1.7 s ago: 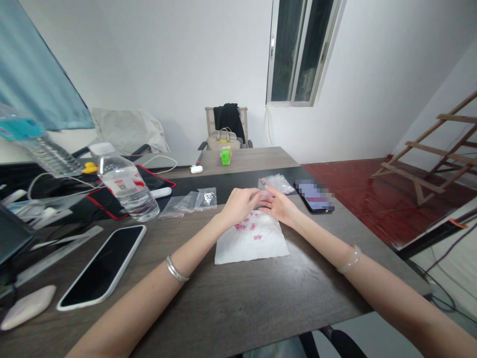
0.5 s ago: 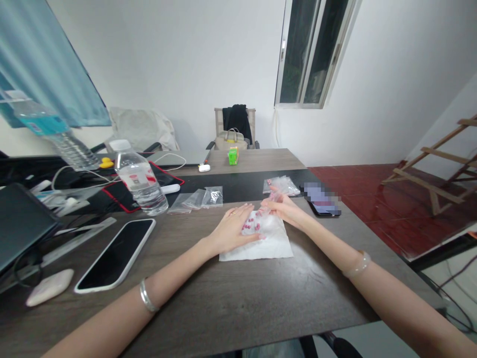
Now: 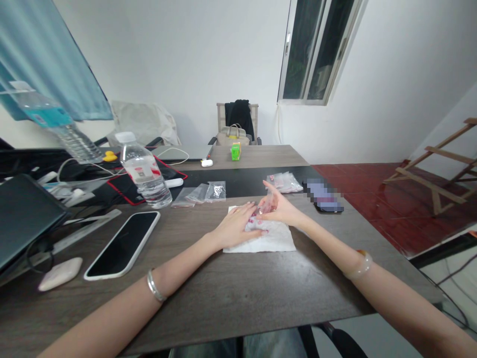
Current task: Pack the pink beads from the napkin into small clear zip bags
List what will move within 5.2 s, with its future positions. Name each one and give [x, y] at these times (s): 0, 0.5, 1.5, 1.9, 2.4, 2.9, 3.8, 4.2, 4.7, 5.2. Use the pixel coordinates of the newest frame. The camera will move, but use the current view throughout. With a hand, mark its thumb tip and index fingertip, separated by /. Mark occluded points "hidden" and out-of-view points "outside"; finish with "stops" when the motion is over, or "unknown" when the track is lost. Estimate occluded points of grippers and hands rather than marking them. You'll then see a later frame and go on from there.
small clear zip bag: [267, 204] [264, 202] [259, 197] [245, 180] [218, 187] [218, 187] [221, 187] [220, 188] [214, 187] [206, 190]
left hand: [265, 234]/[260, 208] [263, 233]/[260, 213] [249, 208]/[255, 206] [237, 190]/[240, 200] [213, 195]/[211, 202] [212, 199]/[220, 188] [221, 195]/[217, 184] [200, 179]/[201, 176] [199, 194]/[195, 194] [192, 193]/[188, 191]

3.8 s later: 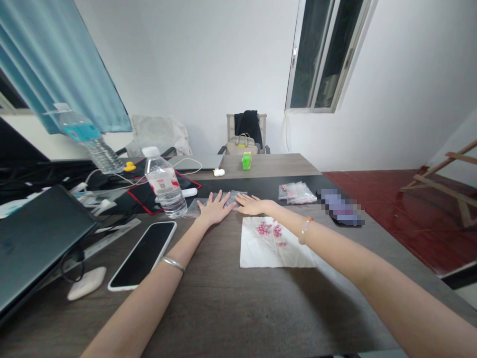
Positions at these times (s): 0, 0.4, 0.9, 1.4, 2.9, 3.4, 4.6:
small clear zip bag: [236, 197] [236, 198] [230, 198] [222, 201] [218, 206] [224, 203] [224, 203]
left hand: [234, 204]/[230, 193] [214, 188]/[215, 185] [213, 203]/[208, 203] [207, 202]/[202, 200] [222, 192]/[219, 188] [259, 199]/[252, 208] [277, 200]/[278, 203]
right hand: [237, 209]/[233, 198] [237, 207]/[232, 201] [227, 211]/[228, 209] [224, 208]/[226, 211] [232, 209]/[232, 201] [282, 197]/[277, 200] [279, 197]/[279, 202]

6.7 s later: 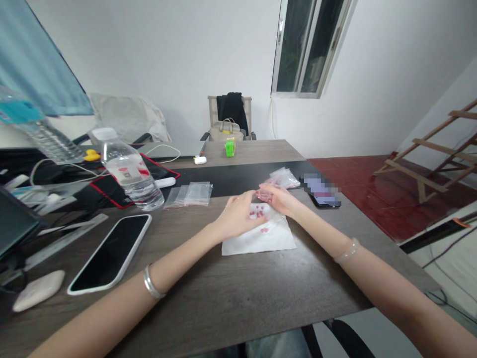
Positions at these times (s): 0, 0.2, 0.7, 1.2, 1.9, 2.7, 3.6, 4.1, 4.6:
small clear zip bag: [265, 193] [267, 191] [264, 196] [262, 197] [267, 189] [237, 174] [214, 173] [203, 194] [206, 194]
left hand: [269, 218]/[261, 195] [268, 239]/[254, 203] [267, 241]/[253, 206] [267, 240]/[253, 205] [244, 197]/[246, 199] [235, 189]/[233, 195] [207, 181]/[206, 189] [198, 204]/[199, 203] [204, 196]/[199, 195]
right hand: [260, 187]/[262, 187] [257, 193]/[259, 186] [256, 217]/[257, 193] [256, 219]/[254, 194] [263, 194]/[262, 183] [249, 189]/[247, 191] [224, 182]/[224, 190] [210, 204]/[212, 205] [235, 187]/[240, 186]

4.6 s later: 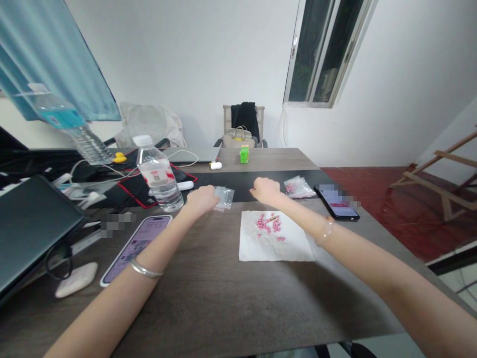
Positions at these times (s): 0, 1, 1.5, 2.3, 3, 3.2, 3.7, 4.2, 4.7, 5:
small clear zip bag: hidden [288, 188] [278, 191] [278, 196] stops
left hand: [221, 200]/[216, 198] [277, 193]/[273, 197] [276, 202]/[272, 204] [275, 200]/[275, 207] [281, 191]/[281, 200] [283, 187]/[279, 200] [282, 189]/[281, 201] [283, 185]/[276, 197] [275, 190]/[273, 196] [274, 190]/[274, 195]
right hand: [251, 192]/[255, 192] [293, 194]/[288, 198] [275, 194]/[276, 198] [276, 198]/[277, 200] [281, 187]/[281, 194] [279, 189]/[281, 195] [280, 189]/[283, 200] [277, 192]/[279, 200] [278, 195]/[280, 199] [277, 196]/[278, 202]

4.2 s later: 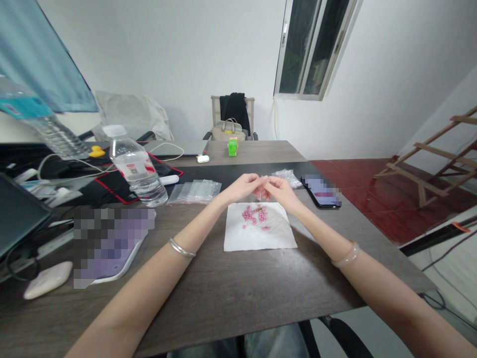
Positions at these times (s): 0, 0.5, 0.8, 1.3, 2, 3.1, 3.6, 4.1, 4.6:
small clear zip bag: [262, 189] [262, 189] [262, 187] [261, 187] [262, 185] [279, 188] [267, 194] [267, 196] [275, 185]
left hand: [268, 177]/[261, 189] [260, 182]/[258, 188] [259, 182]/[259, 187] [258, 186]/[256, 193] [256, 183]/[256, 186] [271, 226]/[262, 197] [273, 238]/[264, 203] [273, 238]/[265, 203] [261, 208]/[260, 200]
right hand: [261, 184]/[264, 192] [263, 187]/[265, 191] [262, 188]/[263, 194] [266, 188]/[268, 196] [262, 183]/[262, 188] [266, 194]/[267, 187] [258, 215]/[262, 200] [257, 218]/[262, 201] [268, 196]/[270, 188]

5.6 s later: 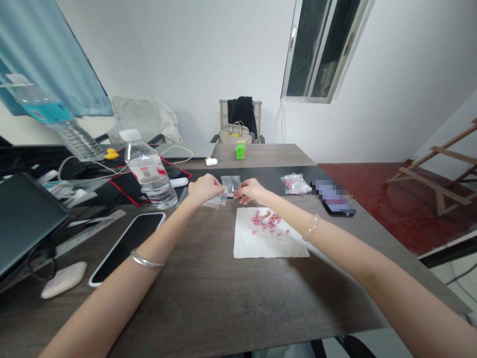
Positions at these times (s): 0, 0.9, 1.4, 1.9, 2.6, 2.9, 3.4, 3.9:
small clear zip bag: hidden hidden [293, 185] [277, 189] [277, 197] stops
left hand: [223, 190]/[221, 193] [215, 197]/[215, 197] [247, 195]/[248, 198] [277, 202]/[274, 201] [275, 196]/[274, 201] [277, 199]/[273, 204] [278, 195]/[277, 198] [278, 192]/[279, 196]
right hand: [232, 195]/[235, 193] [238, 197]/[239, 194] [301, 194]/[295, 196] [278, 197]/[272, 196] [277, 195]/[274, 198] [279, 195]/[274, 199] [279, 189]/[276, 197] [280, 188]/[278, 200]

